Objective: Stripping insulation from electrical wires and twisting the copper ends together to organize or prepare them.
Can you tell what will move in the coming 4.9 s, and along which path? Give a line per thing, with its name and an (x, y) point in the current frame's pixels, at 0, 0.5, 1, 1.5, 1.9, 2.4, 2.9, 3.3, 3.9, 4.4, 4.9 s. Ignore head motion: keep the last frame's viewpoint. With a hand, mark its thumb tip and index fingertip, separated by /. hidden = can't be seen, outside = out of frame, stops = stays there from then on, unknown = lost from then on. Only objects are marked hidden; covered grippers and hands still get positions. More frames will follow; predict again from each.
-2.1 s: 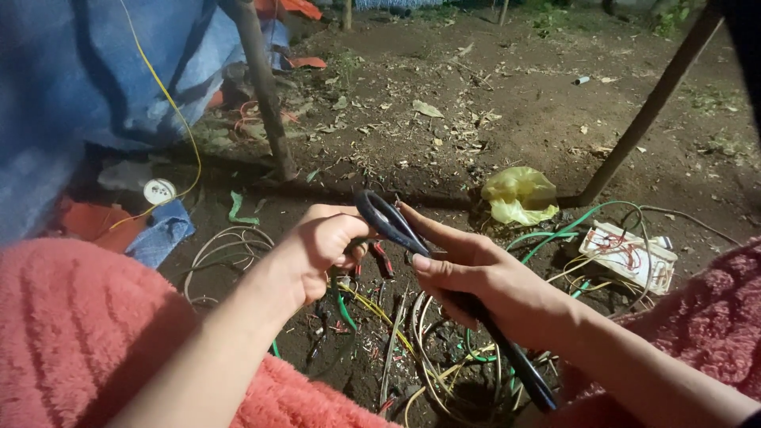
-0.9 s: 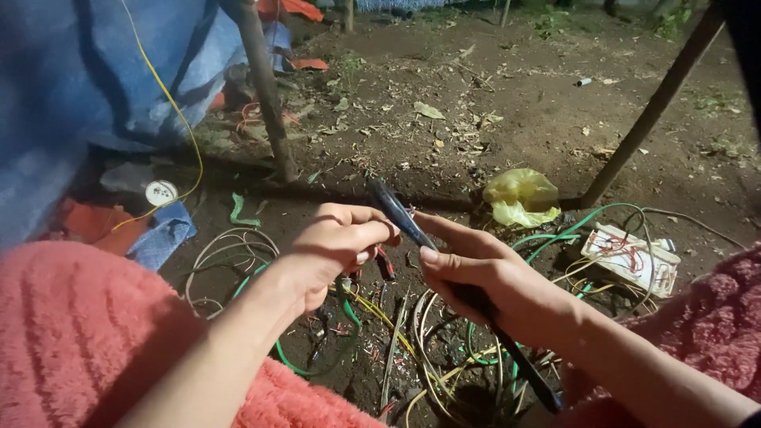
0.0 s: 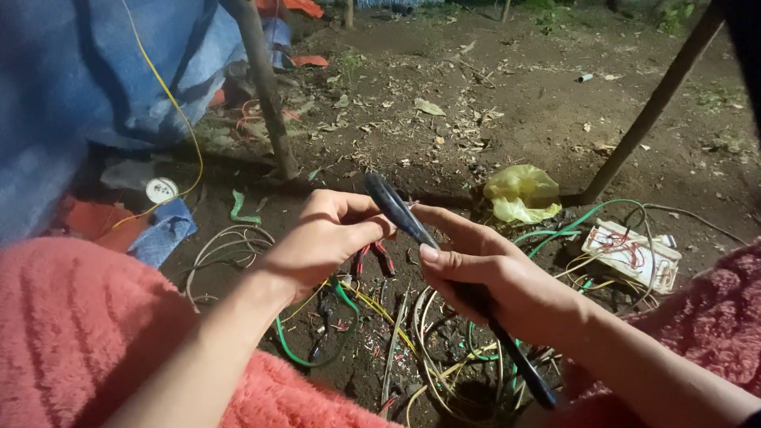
large black scissors: (464, 287) (462, 291) (459, 294) (458, 294) (459, 295) (461, 290) (461, 281) (457, 282) (453, 270) (451, 271) (496, 260)
green electrical cable: (344, 296) (347, 289) (347, 288) (351, 290) (350, 292) (358, 296) (367, 297) (368, 292) (366, 302) (363, 306) (372, 279)
left hand: (384, 226)/(402, 226) (384, 233)/(401, 226) (394, 237)/(399, 230) (397, 243)/(394, 235) (400, 247)/(408, 239) (407, 240)/(410, 237) (410, 220)/(405, 228) (414, 222)/(417, 221) (424, 211)/(419, 226) (428, 209)/(418, 240) (409, 199)/(415, 208)
right hand: (426, 254)/(398, 209) (423, 261)/(401, 218) (420, 264)/(401, 225) (419, 264)/(401, 228) (424, 263)/(415, 234) (420, 254)/(405, 226) (427, 243)/(444, 156) (422, 248)/(420, 191) (420, 253)/(400, 231) (421, 259)/(408, 250) (460, 212)/(462, 236)

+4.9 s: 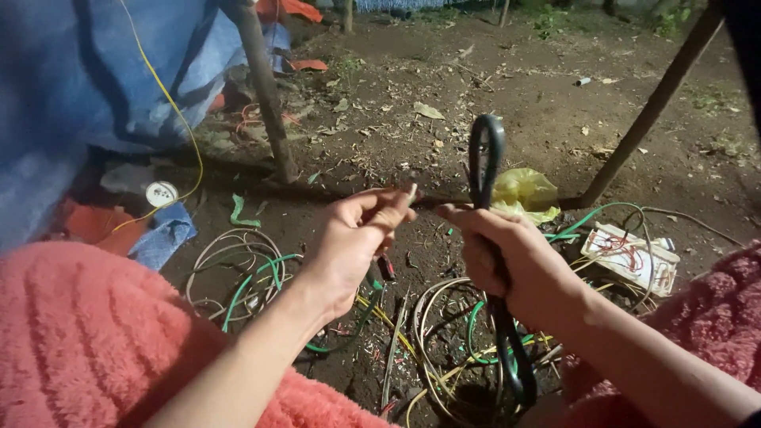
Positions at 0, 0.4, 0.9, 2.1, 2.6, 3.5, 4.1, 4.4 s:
large black scissors: (496, 262) (488, 270) (487, 281) (491, 282) (489, 281) (484, 286) (483, 281) (485, 274)
green electrical cable: (373, 281) (277, 286) (276, 287) stops
left hand: (410, 201)/(416, 210) (420, 238)/(429, 222) (421, 251)/(432, 242) (438, 233)/(431, 228) (425, 250)/(424, 238) (427, 264)/(420, 237) (448, 253)/(428, 245) (432, 253)/(420, 236)
right hand: (460, 214)/(462, 238) (446, 215)/(476, 253) (444, 234)/(466, 259) (461, 222)/(477, 233) (449, 231)/(472, 253) (446, 254)/(464, 271) (450, 252)/(459, 266) (451, 244)/(460, 261)

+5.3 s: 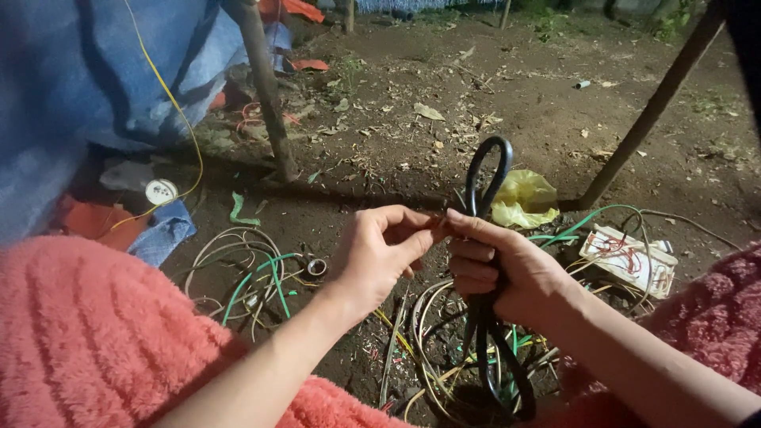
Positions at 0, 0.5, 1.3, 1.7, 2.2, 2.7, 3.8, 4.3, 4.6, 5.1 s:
large black scissors: (491, 283) (489, 290) (490, 288) (492, 292) (495, 287) (500, 298) (503, 298) (493, 302) (484, 301) (489, 297)
left hand: (436, 239)/(431, 228) (439, 238)/(436, 228) (434, 239)/(434, 230) (436, 255)/(442, 249) (431, 248)/(447, 209) (423, 241)/(448, 189) (435, 256)/(438, 206) (426, 252)/(444, 270) (438, 247)/(454, 264) (408, 243)/(436, 253)
right hand: (453, 215)/(455, 230) (455, 219)/(460, 231) (463, 232)/(478, 236) (465, 244)/(485, 247) (459, 235)/(484, 242) (456, 231)/(479, 247) (467, 243)/(463, 249) (466, 235)/(465, 240) (463, 228)/(465, 235) (457, 227)/(448, 231)

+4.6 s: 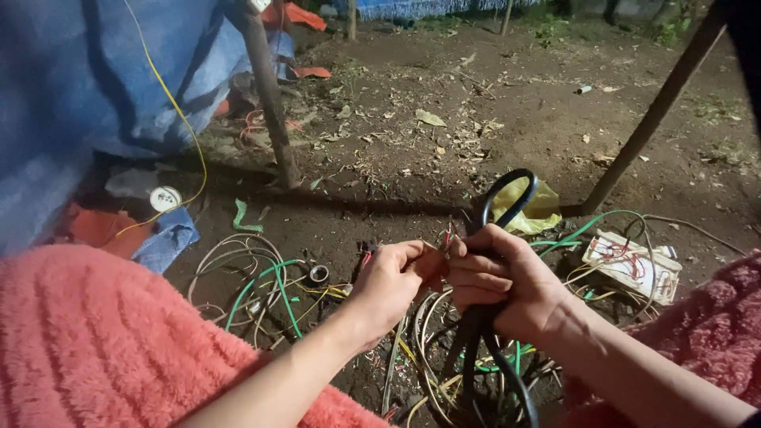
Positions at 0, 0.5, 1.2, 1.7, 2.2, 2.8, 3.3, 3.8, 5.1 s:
large black scissors: (487, 309) (492, 305) (494, 308) (494, 298) (495, 290) (473, 281) (477, 285) (481, 288) (477, 293)
green electrical cable: (283, 295) (282, 294) (282, 296) (282, 297) (284, 296) (365, 298) (360, 308) (357, 311) (367, 308)
left hand: (441, 255)/(457, 272) (410, 252)/(439, 262) (414, 251)/(438, 261) (419, 262)/(446, 279) (422, 254)/(440, 270) (386, 224)/(392, 235) (383, 230)/(375, 243) (387, 231)/(383, 244) (428, 227)/(412, 256)
right hand: (466, 236)/(467, 243) (459, 236)/(450, 239) (467, 244)/(458, 248) (466, 247)/(483, 257) (459, 236)/(473, 248) (425, 282)/(414, 189) (424, 271)/(411, 200) (429, 271)/(410, 207) (431, 266)/(415, 226)

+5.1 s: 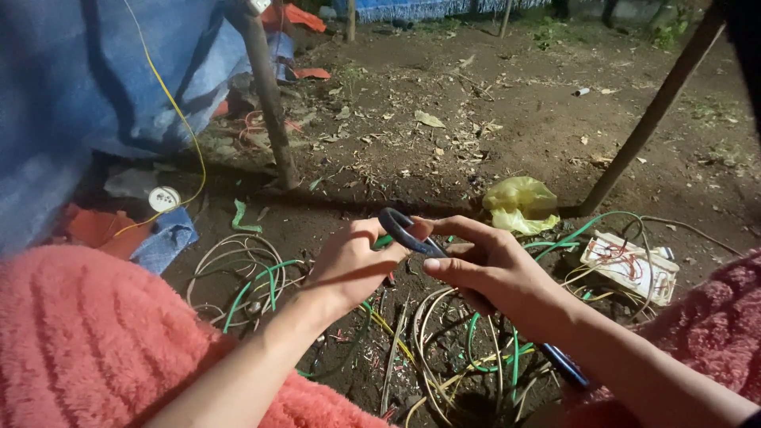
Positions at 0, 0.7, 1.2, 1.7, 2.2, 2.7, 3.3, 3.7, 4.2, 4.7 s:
green electrical cable: (366, 309) (370, 305) (370, 305) (372, 306) (377, 302) (376, 304) (380, 304) (380, 306) (380, 305) (385, 301)
left hand: (427, 229)/(411, 258) (425, 221)/(408, 258) (424, 230)/(418, 239) (427, 235)/(405, 270) (425, 231)/(406, 270) (431, 233)/(415, 267) (433, 235)/(416, 266) (433, 237)/(417, 269) (438, 243)/(414, 275) (436, 241)/(427, 269)
right hand: (430, 267)/(415, 228) (426, 264)/(421, 205) (429, 268)/(412, 224) (427, 275)/(416, 216) (424, 273)/(412, 236) (420, 277)/(416, 236) (420, 274)/(419, 214) (418, 280)/(414, 220) (419, 277)/(416, 234) (419, 278)/(415, 234)

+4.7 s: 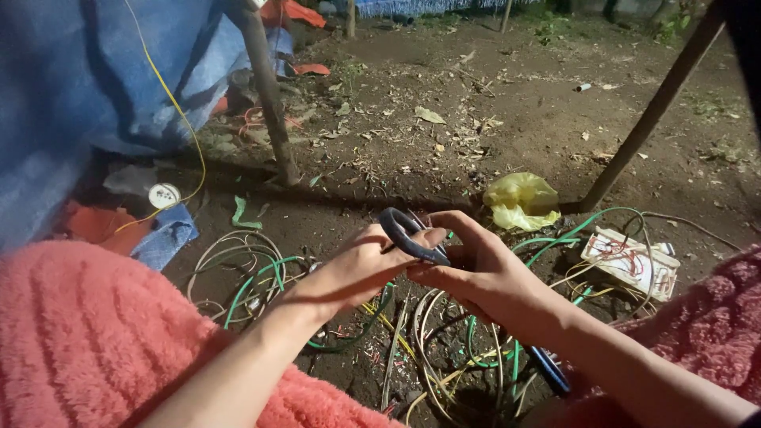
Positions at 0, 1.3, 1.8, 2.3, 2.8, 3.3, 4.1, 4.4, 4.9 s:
large black scissors: (471, 297) (473, 294) (474, 295) (473, 296) (473, 297) (486, 282) (473, 306) (476, 308) (479, 310)
green electrical cable: (385, 297) (387, 298) (369, 317) (370, 316) (370, 316) (389, 288) (427, 271) stops
left hand: (436, 238)/(427, 266) (429, 235)/(432, 255) (436, 229)/(424, 257) (437, 234)/(416, 258) (440, 236)/(418, 257) (412, 230)/(428, 242) (444, 245)/(448, 224) (423, 230)/(415, 202) (424, 226)/(406, 199)
right hand: (419, 274)/(415, 230) (424, 266)/(418, 227) (421, 271)/(416, 207) (423, 271)/(413, 218) (423, 276)/(414, 226) (449, 230)/(445, 236) (443, 241)/(442, 257) (448, 238)/(444, 253) (446, 245)/(433, 259)

